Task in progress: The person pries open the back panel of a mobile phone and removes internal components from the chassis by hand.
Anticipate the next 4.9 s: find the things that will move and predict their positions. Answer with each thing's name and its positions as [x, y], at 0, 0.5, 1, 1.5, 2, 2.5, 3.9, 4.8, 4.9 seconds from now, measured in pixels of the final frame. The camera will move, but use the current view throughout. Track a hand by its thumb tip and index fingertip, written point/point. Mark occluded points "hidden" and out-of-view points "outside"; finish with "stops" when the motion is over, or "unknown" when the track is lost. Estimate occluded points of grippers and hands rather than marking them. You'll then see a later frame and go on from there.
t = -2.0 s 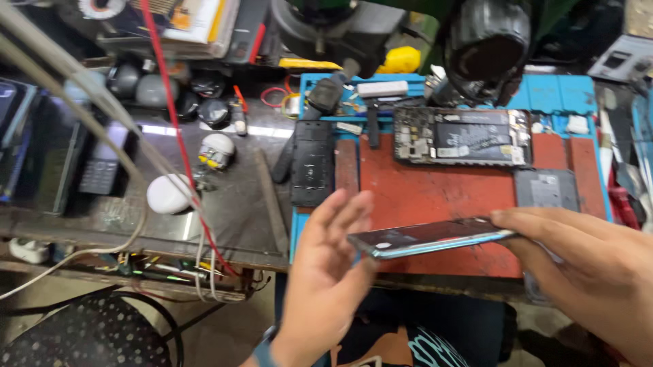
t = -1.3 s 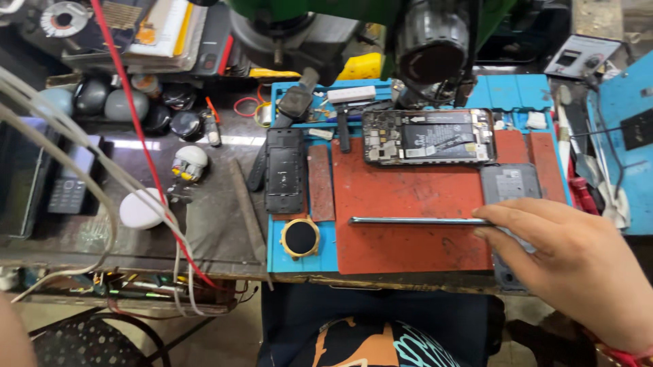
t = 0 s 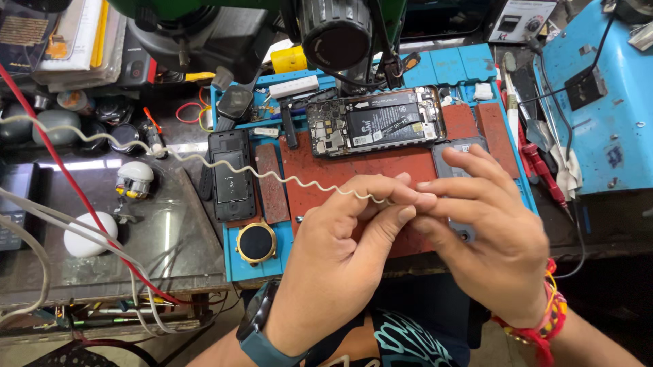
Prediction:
blue-edged smartphone: [380, 211] [378, 215] [369, 213] [365, 212] [362, 207] [361, 209] [385, 194] [425, 166] [425, 167]
coiled white wire with ejector pin: [212, 163] [237, 144] [233, 134] [231, 132] [225, 134] [220, 139] hidden hidden hidden
left hand: [407, 210]/[413, 196] [401, 232]/[429, 165] [394, 231]/[418, 159] [399, 232]/[415, 161] [377, 217]/[392, 164] [380, 223]/[395, 174] [358, 210]/[292, 155] [435, 192]/[433, 170] [436, 191]/[432, 169]
right hand: [418, 221]/[427, 201] [482, 203]/[484, 196] [461, 205]/[463, 197] [459, 204]/[458, 190] [446, 202]/[444, 185] [441, 202]/[439, 186] [441, 218]/[436, 195] [477, 205]/[467, 204] [472, 206]/[463, 204]

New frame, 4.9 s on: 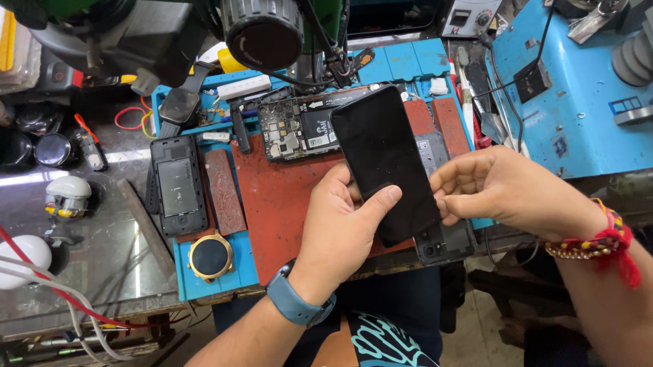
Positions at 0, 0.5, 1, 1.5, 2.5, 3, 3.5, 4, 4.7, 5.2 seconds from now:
blue-edged smartphone: [386, 165] [386, 165] [384, 165] [384, 164] [327, 184] [323, 188] [352, 234] [382, 254] [381, 259] [372, 240]
left hand: [397, 190]/[393, 167] [397, 189]/[395, 168] [396, 188]/[393, 168] [396, 188]/[393, 167] [342, 208]/[336, 174] [340, 214]/[329, 175] [218, 233]/[347, 201] [359, 281]/[380, 245] [285, 229]/[386, 246] [365, 218]/[390, 221]
right hand: [435, 202]/[427, 200] [431, 210]/[426, 199] [434, 208]/[421, 171] [445, 203]/[426, 173] [411, 246]/[411, 199] [404, 231]/[413, 183] [435, 208]/[434, 201] [453, 220]/[460, 175] [458, 259]/[429, 227] [398, 273]/[428, 260]

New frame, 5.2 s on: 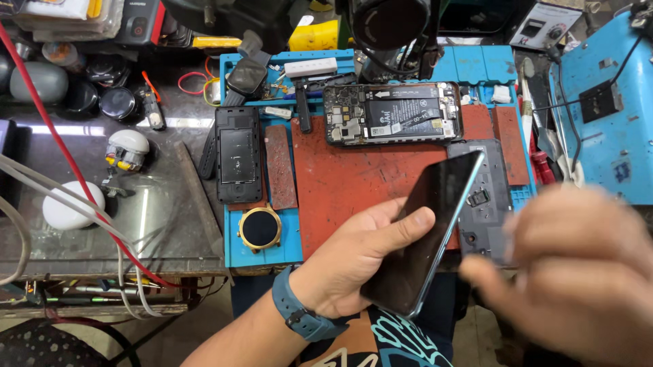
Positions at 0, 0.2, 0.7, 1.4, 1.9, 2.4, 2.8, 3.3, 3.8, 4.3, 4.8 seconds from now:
blue-edged smartphone: [426, 234] [427, 238] [426, 240] [425, 247] [431, 260] [434, 282] [437, 290] [446, 290] [436, 284] [440, 287] [436, 299]
left hand: [427, 212]/[445, 218] [428, 216]/[444, 212] [430, 217]/[444, 207] [433, 227]/[444, 211] [437, 239]/[450, 224] [437, 258]/[457, 249] [438, 269]/[458, 264] [442, 273]/[462, 263] [437, 266]/[453, 247] [439, 270]/[454, 248] [438, 276]/[463, 263]
right hand: [459, 270]/[506, 260] [437, 316]/[462, 315] [460, 329]/[475, 326] [453, 320]/[474, 315] [463, 317]/[488, 310] [460, 274]/[546, 288] [461, 285]/[543, 309] [477, 349]/[479, 322] outside/[475, 354] [494, 356]/[474, 327] [459, 290]/[528, 300]

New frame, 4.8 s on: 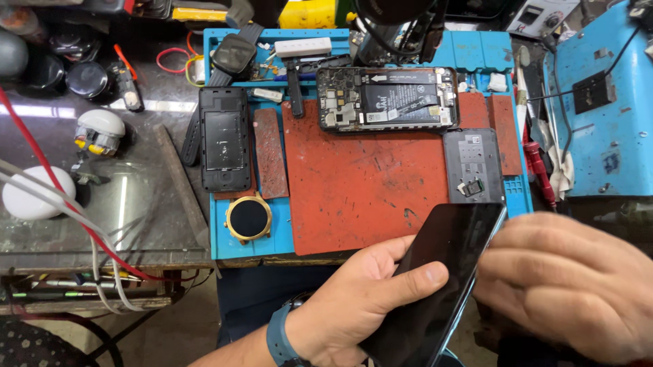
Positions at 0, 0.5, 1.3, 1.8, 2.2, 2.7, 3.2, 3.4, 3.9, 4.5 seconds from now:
blue-edged smartphone: [437, 291] [432, 296] [413, 339] [429, 336] [424, 339] [419, 327] [423, 323] [435, 324] [422, 325] [393, 296]
left hand: [440, 267]/[462, 253] [427, 267]/[459, 270] [432, 289]/[444, 362] [435, 297]/[457, 321] [427, 298]/[439, 347] [413, 283]/[461, 312] [388, 276]/[457, 302] [376, 274]/[447, 297] [380, 278]/[462, 301] [340, 253]/[410, 246]
right hand: [462, 282]/[535, 293] [473, 265]/[542, 244] [470, 322]/[468, 285] [478, 318]/[491, 274] [477, 314]/[513, 269] [447, 297]/[481, 246] [449, 325]/[478, 277] [457, 329]/[502, 288] [465, 312]/[502, 279] [431, 289]/[463, 261]

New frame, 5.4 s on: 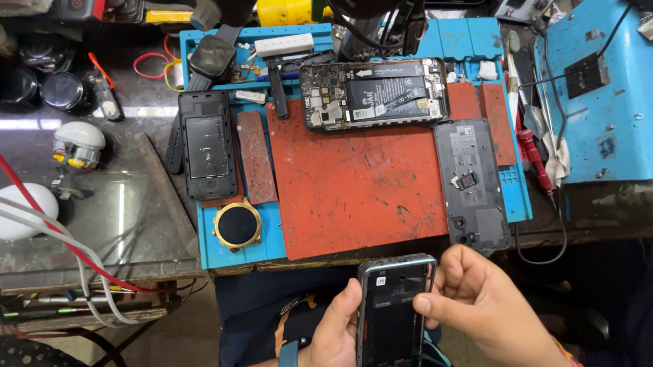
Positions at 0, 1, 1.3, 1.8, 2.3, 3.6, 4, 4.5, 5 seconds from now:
blue-edged smartphone: [393, 321] [396, 327] [393, 331] [377, 316] [360, 259] [410, 321] [411, 328] [413, 332] [416, 338]
left hand: [348, 281]/[407, 283] [352, 281]/[430, 328] [353, 287]/[433, 331] [324, 271]/[408, 277] [279, 233]/[371, 193] [375, 270]/[453, 302] [372, 295]/[449, 305] [372, 305]/[454, 313] [377, 317]/[446, 321]
right hand: [424, 299]/[450, 281] [442, 341]/[453, 334] [429, 355]/[447, 355] [428, 357]/[441, 351] [415, 320]/[396, 292] [464, 276]/[493, 267] [461, 281]/[490, 270] [464, 293]/[500, 283] [468, 303]/[507, 290]

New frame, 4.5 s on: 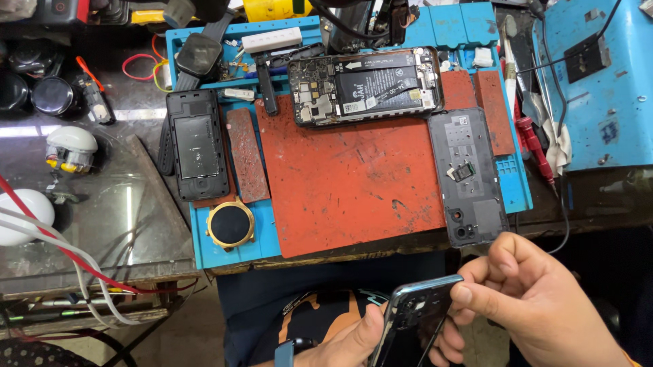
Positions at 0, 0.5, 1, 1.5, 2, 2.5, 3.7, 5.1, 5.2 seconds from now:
blue-edged smartphone: [412, 328] [416, 334] [425, 339] [414, 331] [418, 335] [429, 346] [424, 340] [374, 324] [366, 330]
left hand: [366, 303]/[453, 309] [373, 314]/[446, 316] [379, 320]/[446, 328] [368, 303]/[453, 305] [371, 313]/[447, 314] [381, 336]/[449, 328] [392, 319]/[445, 319] [339, 215]/[444, 302] [335, 213]/[439, 310]
right hand: [465, 287]/[503, 276] [470, 298]/[510, 284] [478, 313]/[526, 298] [462, 307]/[504, 291] [467, 315]/[512, 298] [477, 335]/[529, 313] [445, 352]/[492, 307] [443, 338]/[382, 277] [435, 346]/[372, 286]

